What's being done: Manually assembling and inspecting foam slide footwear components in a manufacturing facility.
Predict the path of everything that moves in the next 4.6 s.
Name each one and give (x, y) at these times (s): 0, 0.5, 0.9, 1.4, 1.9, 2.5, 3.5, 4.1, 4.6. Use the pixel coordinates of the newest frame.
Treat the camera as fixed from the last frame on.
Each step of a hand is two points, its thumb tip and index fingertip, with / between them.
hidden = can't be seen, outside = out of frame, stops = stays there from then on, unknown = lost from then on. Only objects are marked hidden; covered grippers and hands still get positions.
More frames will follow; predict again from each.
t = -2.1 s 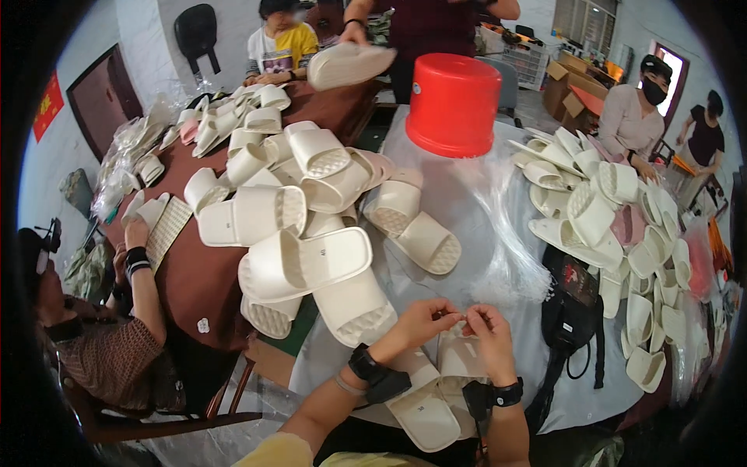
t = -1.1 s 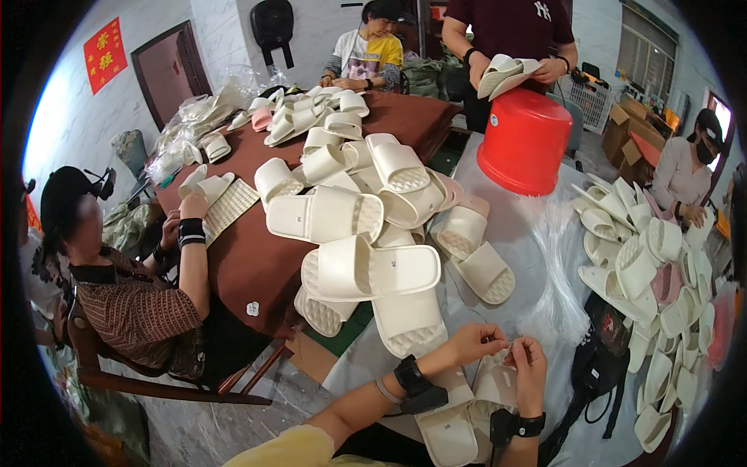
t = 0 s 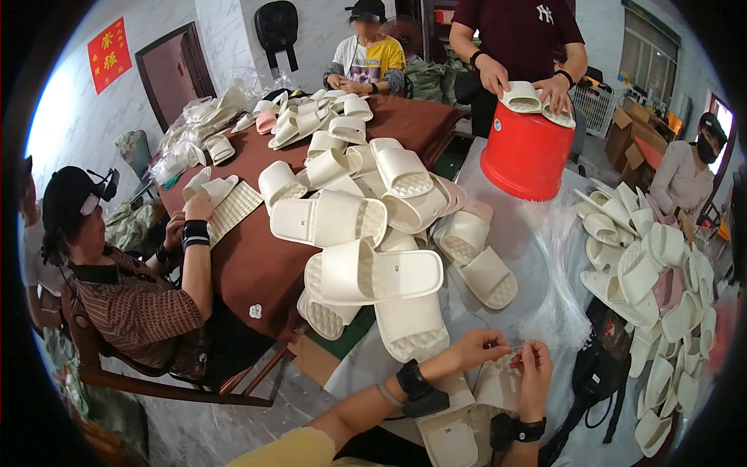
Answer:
thin clear plastic tie: (516, 348) (514, 348) (516, 349) (513, 350) (510, 348) (501, 347) (499, 340) stops
left hand: (507, 351)/(507, 352) (507, 348)/(507, 349) (509, 348)/(508, 350) (506, 348)/(505, 350) (502, 349)/(502, 349) (497, 344)/(492, 349) (492, 342)/(482, 347) (486, 337)/(485, 340) (486, 335)/(484, 338)
right hand: (529, 347)/(524, 350) (523, 349)/(518, 351) (528, 346)/(522, 348) (528, 347)/(524, 348) (522, 352)/(518, 350) (512, 344)/(507, 341) stops

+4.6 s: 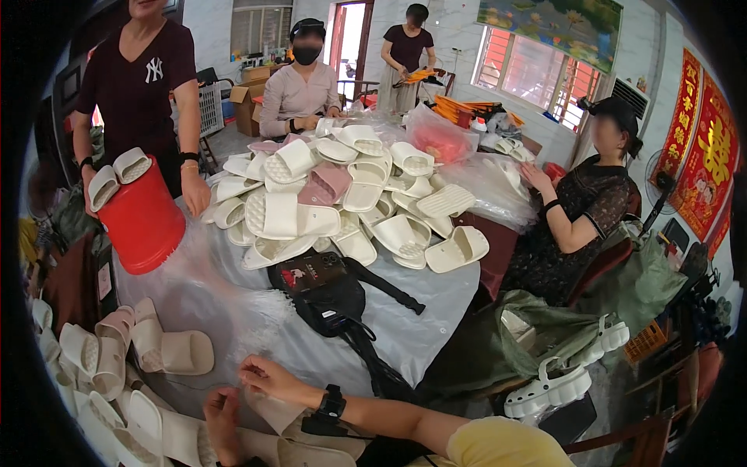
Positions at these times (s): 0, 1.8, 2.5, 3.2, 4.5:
left hand: (230, 392)/(232, 394) (236, 394)/(240, 397) (242, 394)/(246, 394) stops

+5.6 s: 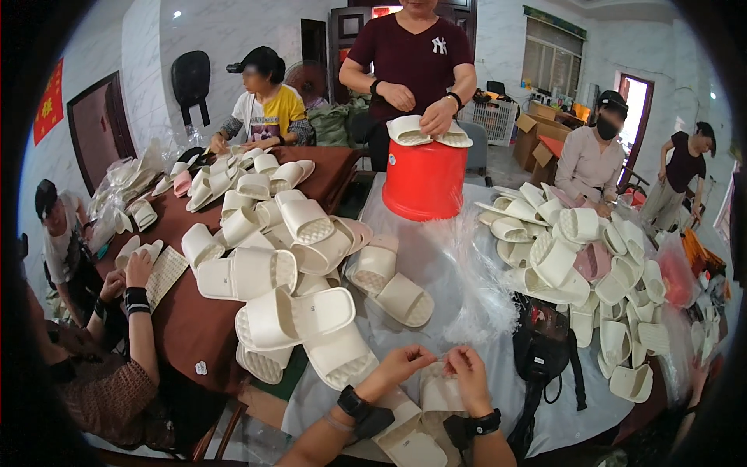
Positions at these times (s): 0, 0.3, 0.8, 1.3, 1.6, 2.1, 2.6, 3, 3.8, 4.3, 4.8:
right hand: (455, 353)/(451, 356) (453, 352)/(449, 353) (458, 347)/(455, 350) (464, 353)/(460, 355) (451, 350)/(448, 349) (444, 355)/(441, 352) (437, 355)/(434, 353) (444, 347)/(440, 345) (457, 348)/(455, 351) (458, 347)/(456, 350) (454, 353)/(453, 357)

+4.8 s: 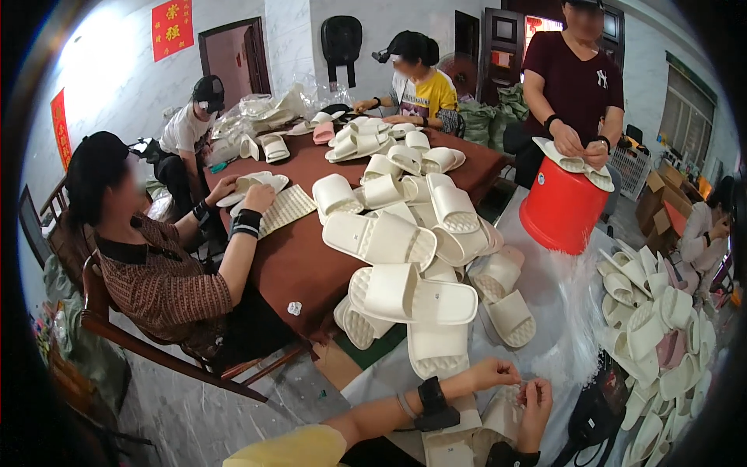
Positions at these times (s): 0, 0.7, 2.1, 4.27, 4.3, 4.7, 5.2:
cream foam slide: (412, 298) (412, 298) (412, 298) (391, 269) (394, 267) (383, 243) (365, 331)
left hand: (518, 378)/(519, 381) (515, 378)/(514, 380) outside (395, 250)/(374, 222) (393, 247)/(381, 226) (372, 206)/(379, 174) (337, 234)/(390, 176)
right hand: (534, 384)/(530, 387) (529, 386)/(525, 388) (399, 401)/(455, 335) outside outside outside outside/(454, 446)

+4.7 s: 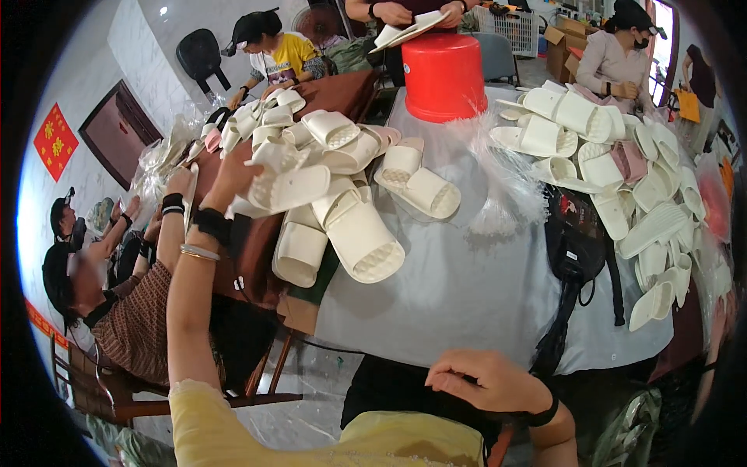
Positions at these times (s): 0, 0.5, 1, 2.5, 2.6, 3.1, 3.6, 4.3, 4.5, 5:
cream foam slide: (278, 191) (224, 238) (326, 288) (404, 333) stops
cream foam slide: hidden (291, 222) (389, 289) (458, 312) stops
thin clear plastic tie: hidden hidden hidden hidden hidden hidden hidden (432, 394) (379, 393) (460, 393)
left hand: (259, 169)/(254, 142) (196, 187)/(214, 130) (279, 337)/(251, 287) (441, 264)/(461, 233) (471, 234)/(490, 204) (520, 213)/(529, 190) (516, 215)/(522, 192) (394, 357)/(421, 348) (303, 331)/(325, 325) (395, 397)/(409, 402)
right hand: (438, 387)/(435, 383) (424, 356)/(418, 332) (411, 346)/(432, 282) (563, 198)/(567, 193) (559, 196)/(565, 192) (554, 229)/(556, 231) (612, 430)/(615, 426) (453, 408)/(452, 403) (438, 429)/(439, 425) (512, 367)/(508, 369)

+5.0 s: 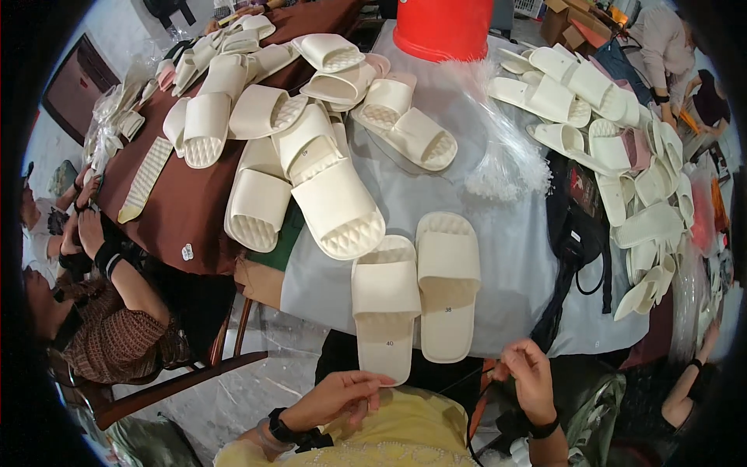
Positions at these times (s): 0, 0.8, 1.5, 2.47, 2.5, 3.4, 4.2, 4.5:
cream foam slide: (447, 286) (447, 286) (447, 286) (455, 313) (456, 313) (452, 304) (450, 295) (450, 295)
thin clear plastic tie: (449, 383) (396, 275) (417, 285) hidden hidden (432, 284) (424, 212) (426, 220)
left hand: (377, 388)/(391, 389) (390, 313)/(397, 305) (369, 306)/(374, 286) (449, 296)/(449, 286) (451, 297)/(450, 287) (445, 258)/(437, 261) (421, 212)/(415, 219) (424, 223)/(420, 221)
right hand: (506, 356)/(499, 357) (399, 251)/(403, 253) (433, 276)/(428, 275) (444, 310)/(438, 299) (443, 310)/(437, 296) (435, 315)/(425, 310) (436, 215)/(425, 212) (437, 225)/(426, 225)

